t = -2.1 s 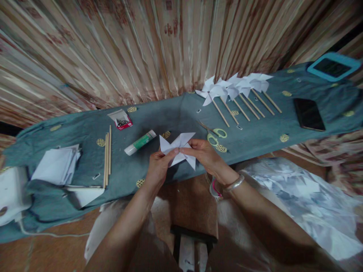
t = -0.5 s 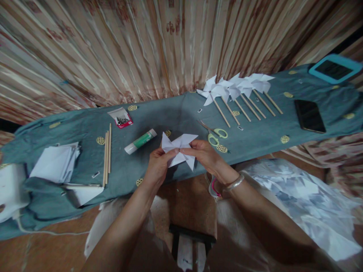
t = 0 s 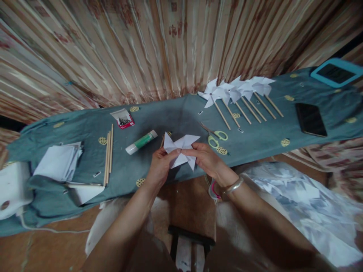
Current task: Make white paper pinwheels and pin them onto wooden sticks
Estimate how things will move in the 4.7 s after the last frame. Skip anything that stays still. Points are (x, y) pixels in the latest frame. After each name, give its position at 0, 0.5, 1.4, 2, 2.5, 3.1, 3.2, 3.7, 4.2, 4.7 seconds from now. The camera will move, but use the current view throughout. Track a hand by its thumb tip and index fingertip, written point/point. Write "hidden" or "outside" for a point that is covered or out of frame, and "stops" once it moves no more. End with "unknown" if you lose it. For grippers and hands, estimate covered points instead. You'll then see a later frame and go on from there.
white paper pinwheel: (181, 150) (199, 143) (185, 161) (189, 158) (190, 159) (195, 145) (194, 143) (186, 141) (179, 150) (179, 145)
wooden stick: hidden (156, 161) (181, 162) (181, 162) (183, 162) (184, 164) (183, 165) (175, 173) (179, 188) (173, 180)
left hand: (184, 149)/(181, 148) (165, 149)/(165, 144) (185, 164)/(180, 160) (189, 163)/(183, 161) (189, 164)/(185, 161) (191, 164)/(187, 159) (192, 161)/(186, 160) (187, 156)/(182, 158) (167, 148)/(174, 149) (172, 155)/(178, 157)
right hand: (180, 151)/(181, 151) (198, 142)/(202, 145) (197, 160)/(192, 159) (200, 156)/(197, 154) (200, 157)/(198, 153) (198, 144)/(194, 144) (196, 144)/(195, 143) (187, 140)/(188, 142) (179, 151)/(179, 147) (179, 147)/(180, 144)

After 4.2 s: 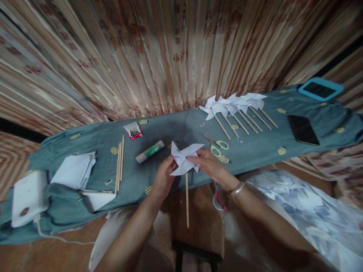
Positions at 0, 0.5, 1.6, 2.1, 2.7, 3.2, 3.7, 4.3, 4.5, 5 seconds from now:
white paper pinwheel: (187, 158) (186, 154) (181, 170) stops
wooden stick: (187, 193) (182, 186) (180, 208) (185, 206) (187, 203) (185, 203) (185, 202) (190, 201) (190, 202) (193, 199)
left hand: (176, 156)/(181, 157) (181, 162)/(185, 164) (185, 194)/(185, 189) (187, 193)/(187, 189) (188, 190)/(187, 188) (188, 190)/(186, 189) (187, 190)/(186, 188) (191, 188)/(189, 187) stops
right hand: (187, 159)/(186, 156) (186, 155)/(187, 153) (180, 171)/(182, 171) (182, 171)/(183, 161) (183, 170)/(186, 165) (182, 171)/(183, 168) unknown

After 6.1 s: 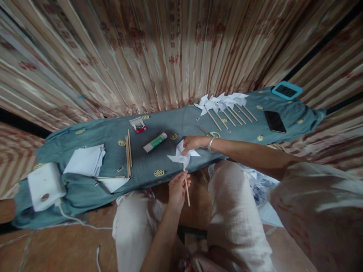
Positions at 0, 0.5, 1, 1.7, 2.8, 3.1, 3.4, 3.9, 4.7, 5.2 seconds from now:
white paper pinwheel: (183, 155) (184, 144) (187, 124) (186, 123) (176, 116) (178, 114) (182, 114) (192, 118) (189, 116) (188, 116)
wooden stick: (187, 181) (186, 171) (188, 148) (187, 146) (180, 140) (181, 139) (183, 138) (188, 143) (187, 140) (186, 140)
left hand: (189, 172)/(187, 172) (190, 162)/(187, 162) (192, 140)/(189, 142) (192, 138)/(188, 141) (182, 134)/(179, 135) (183, 135)/(181, 136) (187, 138)/(183, 138) (192, 142)/(189, 142) (191, 140)/(187, 140) (190, 140)/(186, 140)
right hand: (180, 158)/(184, 154) (189, 133)/(187, 135) (196, 125)/(195, 127) (191, 129)/(191, 128) (181, 149)/(181, 152) (179, 150)/(179, 152) (192, 132)/(194, 141) (203, 120)/(202, 123) (193, 126)/(195, 133) (200, 122)/(200, 133)

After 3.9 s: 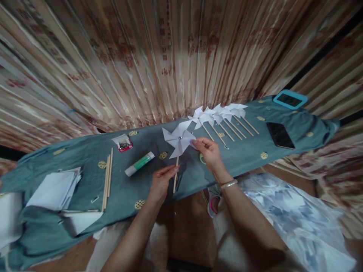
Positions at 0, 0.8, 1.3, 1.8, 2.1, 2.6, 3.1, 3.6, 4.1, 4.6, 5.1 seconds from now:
white paper pinwheel: (180, 138) (177, 136) (176, 135) (182, 139) (181, 138) (190, 142) (188, 142) (180, 138) (175, 135) (176, 136) (184, 140)
right hand: (191, 141)/(192, 143) (179, 150)/(184, 156) (188, 145)/(190, 156) (195, 137)/(197, 140) (192, 140)/(193, 144) (199, 132)/(192, 136) (198, 135)/(194, 136) (195, 142)/(196, 143) (184, 149)/(185, 152) (178, 153)/(181, 161) (197, 136)/(195, 138)

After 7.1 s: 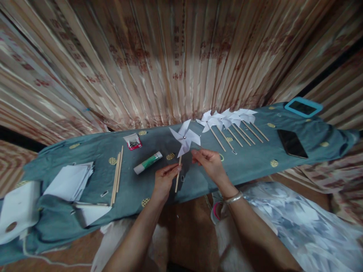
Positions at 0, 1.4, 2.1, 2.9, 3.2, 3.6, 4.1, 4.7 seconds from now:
right hand: (191, 151)/(194, 162) (191, 154)/(195, 157) (185, 155)/(188, 163) (198, 146)/(199, 151) (193, 150)/(196, 157) (189, 153)/(196, 162) (184, 156)/(188, 163) (176, 166)/(177, 168)

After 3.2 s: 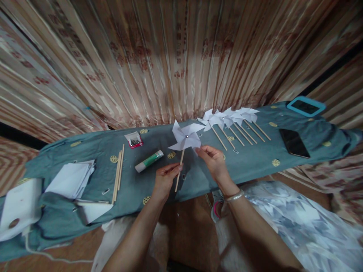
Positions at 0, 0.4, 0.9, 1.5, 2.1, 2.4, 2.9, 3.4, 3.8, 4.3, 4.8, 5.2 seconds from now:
white paper pinwheel: (187, 137) (186, 137) (188, 137) (185, 138) (183, 138) (190, 141) (190, 135) (187, 130) (185, 130) (191, 132) (188, 132) (183, 131)
wooden stick: (181, 165) (180, 165) (182, 165) (180, 170) (180, 169) (183, 169) (183, 163) (184, 157) (183, 157) (184, 160) (182, 159) (180, 157)
left hand: (185, 166)/(182, 164) (184, 166)/(182, 164) (185, 167)/(183, 165) (185, 170)/(182, 166) (184, 180)/(182, 177) (185, 180)/(183, 178) (183, 173)/(183, 170) (186, 167)/(186, 165) (183, 167)/(184, 165) (183, 170)/(184, 168) (181, 168)/(182, 167) (180, 167)/(181, 165)
right hand: (195, 148)/(198, 155) (191, 151)/(198, 160) (185, 155)/(189, 161) (178, 164)/(179, 166) (183, 160)/(183, 162) (210, 139)/(208, 142) (201, 140)/(202, 143) (192, 142)/(195, 149) (207, 130)/(205, 139) (206, 128)/(205, 129) (201, 131)/(202, 133) (192, 136)/(193, 141)

